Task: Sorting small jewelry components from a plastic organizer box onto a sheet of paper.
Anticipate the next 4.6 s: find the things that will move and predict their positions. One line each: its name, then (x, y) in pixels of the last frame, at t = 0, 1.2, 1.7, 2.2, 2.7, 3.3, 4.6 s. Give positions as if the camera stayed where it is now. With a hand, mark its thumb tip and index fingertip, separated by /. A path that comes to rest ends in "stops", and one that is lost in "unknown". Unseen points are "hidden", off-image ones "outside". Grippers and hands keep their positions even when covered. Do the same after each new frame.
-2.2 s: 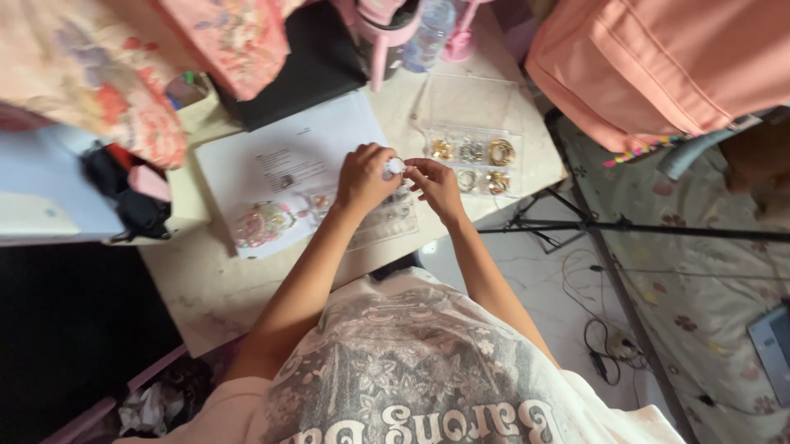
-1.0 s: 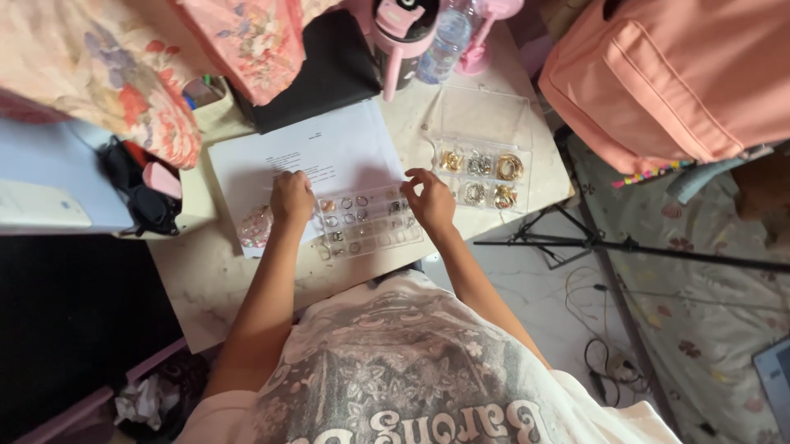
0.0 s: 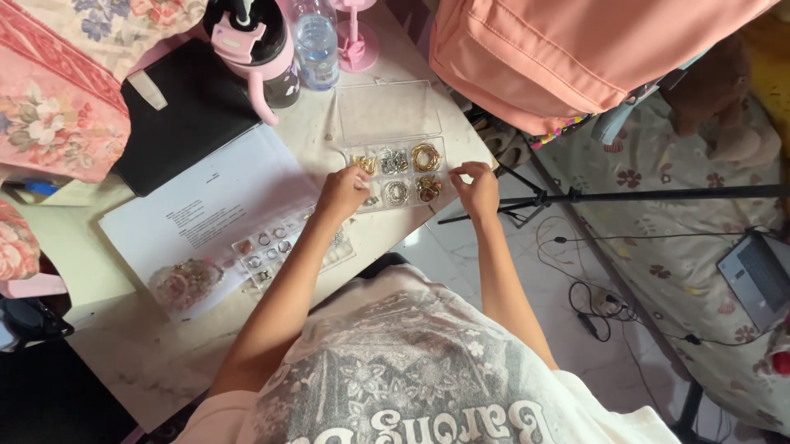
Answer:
bunch of pink and white beaded bracelets: (185, 282) (185, 282) (185, 282) (185, 282) (185, 282) (216, 262) (230, 258)
clear many-compartment ring organizer: (291, 250) (291, 250) (291, 250) (291, 250) (291, 243) (299, 248) (274, 249)
left hand: (365, 192)/(367, 182) (369, 188)/(373, 175) (369, 185)/(373, 173) (257, 191)/(254, 179) (274, 265)/(239, 249) (224, 295)/(168, 259) (206, 263)/(182, 254)
right hand: (454, 174)/(453, 169) (448, 185)/(437, 180) (449, 189)/(440, 175) (361, 211)/(356, 202) (332, 223)/(337, 214) (307, 237)/(307, 207) (230, 244)/(219, 229)

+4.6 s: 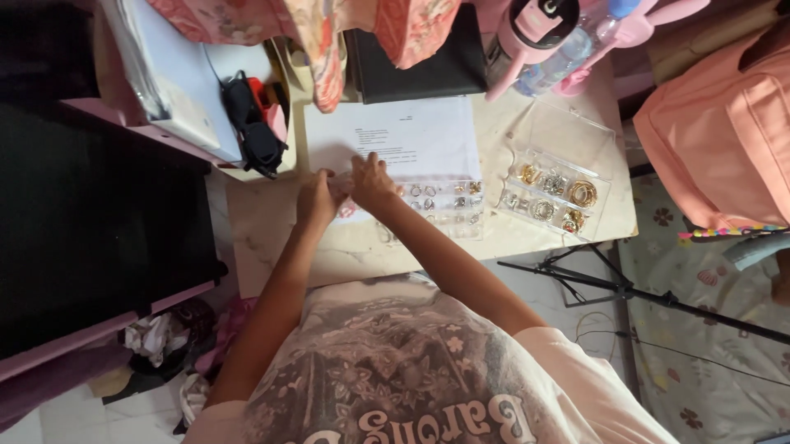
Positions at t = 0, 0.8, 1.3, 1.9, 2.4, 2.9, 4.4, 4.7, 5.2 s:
bunch of pink and white beaded bracelets: (344, 197) (370, 178) (350, 214) (349, 205) (325, 179) (337, 181) (441, 161) (482, 167) (482, 177)
left hand: (345, 190)/(332, 172) (370, 179)/(368, 164) (359, 222)/(355, 199) (350, 208)/(347, 197) (339, 175)/(325, 161) (346, 174)/(335, 161) (455, 154)/(446, 139) (501, 163)/(493, 147) (501, 174)/(493, 160)
right hand: (359, 186)/(356, 169) (378, 175)/(381, 158) (362, 218)/(363, 200) (357, 208)/(359, 195) (384, 195)/(379, 187) (386, 179)/(384, 176) (562, 210)/(552, 201) (550, 210)/(560, 213) (546, 222)/(551, 220)

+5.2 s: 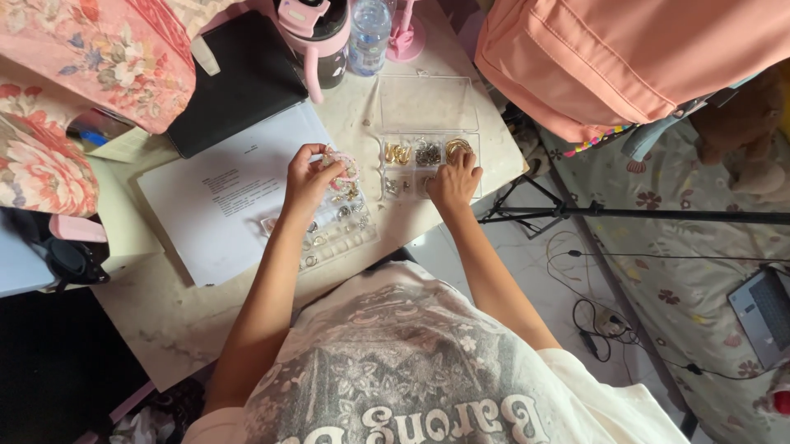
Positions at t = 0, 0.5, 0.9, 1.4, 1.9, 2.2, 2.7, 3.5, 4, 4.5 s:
bunch of pink and white beaded bracelets: (338, 171) (333, 172) (332, 174) (372, 180) (430, 182) (441, 178) (403, 169) (418, 190) stops
bunch of silver hoop earrings: (428, 176) (432, 178) (399, 184) (399, 187) hidden hidden hidden hidden hidden hidden
left hand: (346, 164)/(335, 152) (339, 165)/(327, 152) (336, 168)/(325, 155) (376, 173)/(367, 158) (434, 171)/(426, 162) (441, 160)/(435, 153) (397, 152)/(393, 149) (413, 170)/(411, 177) (412, 190)/(409, 192) (408, 187)/(411, 181)
right hand: (436, 183)/(442, 179) (436, 171)/(436, 174) (403, 180)/(409, 176) (417, 171)/(418, 164) (428, 181)/(430, 160) (457, 152)/(446, 151) (418, 195)/(423, 170) (444, 154)/(418, 157) (420, 209)/(413, 182) (423, 193)/(422, 179)

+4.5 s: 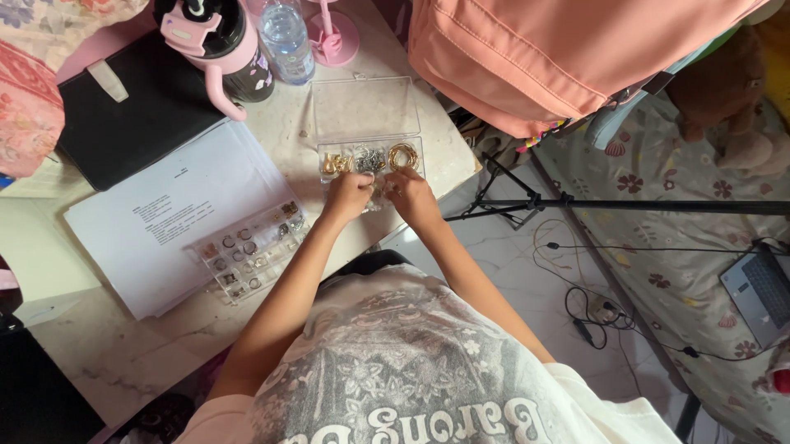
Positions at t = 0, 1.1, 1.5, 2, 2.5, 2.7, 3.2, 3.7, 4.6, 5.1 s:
left hand: (373, 188)/(377, 181) (375, 207)/(377, 200) (370, 200)/(378, 198) (369, 183)/(369, 170) (377, 185)/(378, 178) (361, 198)/(370, 188) (369, 203)/(374, 197) (376, 183)/(372, 167) (308, 179)/(297, 157) (375, 196)/(385, 182)
right hand: (387, 194)/(385, 180) (390, 186)/(381, 181) (388, 196)/(383, 183) (386, 195)/(382, 175) (386, 188)/(385, 183) (386, 193)/(386, 187) (383, 174)/(385, 175) (379, 161)/(373, 172) (371, 192)/(368, 185) (392, 190)/(386, 179)

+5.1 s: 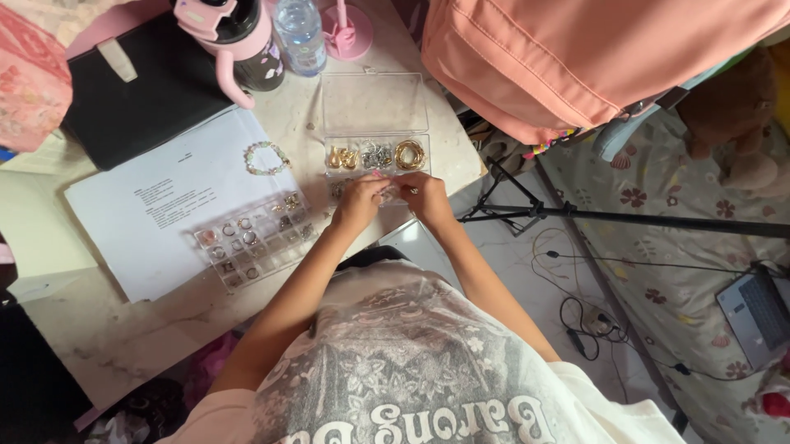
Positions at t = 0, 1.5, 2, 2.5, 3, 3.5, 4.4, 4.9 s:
bunch of pink and white beaded bracelets: (389, 190) (380, 183) (371, 179) (386, 177) (376, 187) (370, 187) (349, 163) (344, 184)
left hand: (379, 195)/(390, 181) (359, 191)/(375, 179) (204, 225)/(207, 211) (337, 193)/(352, 179) (357, 200)/(362, 191) (369, 195)/(369, 187) (358, 159)/(361, 144) (344, 185)/(350, 172)
right hand: (397, 190)/(392, 179) (391, 208)/(389, 199) (372, 191)/(371, 160) (393, 184)/(393, 178) (385, 188)/(385, 177) (369, 194)/(368, 177) (353, 199)/(358, 186) (348, 180)/(344, 170)

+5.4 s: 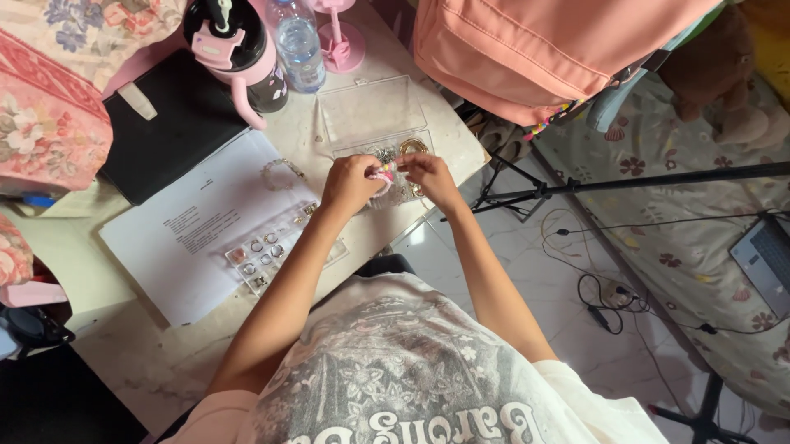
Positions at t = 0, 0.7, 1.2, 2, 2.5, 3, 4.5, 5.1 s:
bunch of pink and white beaded bracelets: (383, 178) (403, 182) (395, 191) (394, 190) (392, 195) stops
left hand: (380, 180)/(380, 169) (407, 186)/(402, 173) (387, 202)/(388, 194) (392, 203)/(386, 194) (383, 193)/(377, 191) (390, 207)/(393, 202) (377, 202)/(375, 188) (392, 205)/(383, 191)
right hand: (407, 166)/(396, 161) (413, 189)/(401, 165) (412, 200)/(404, 170) (408, 179)/(396, 163) (398, 190)/(394, 184) (392, 179)/(391, 175) (397, 193)/(396, 179) (399, 206)/(401, 191)

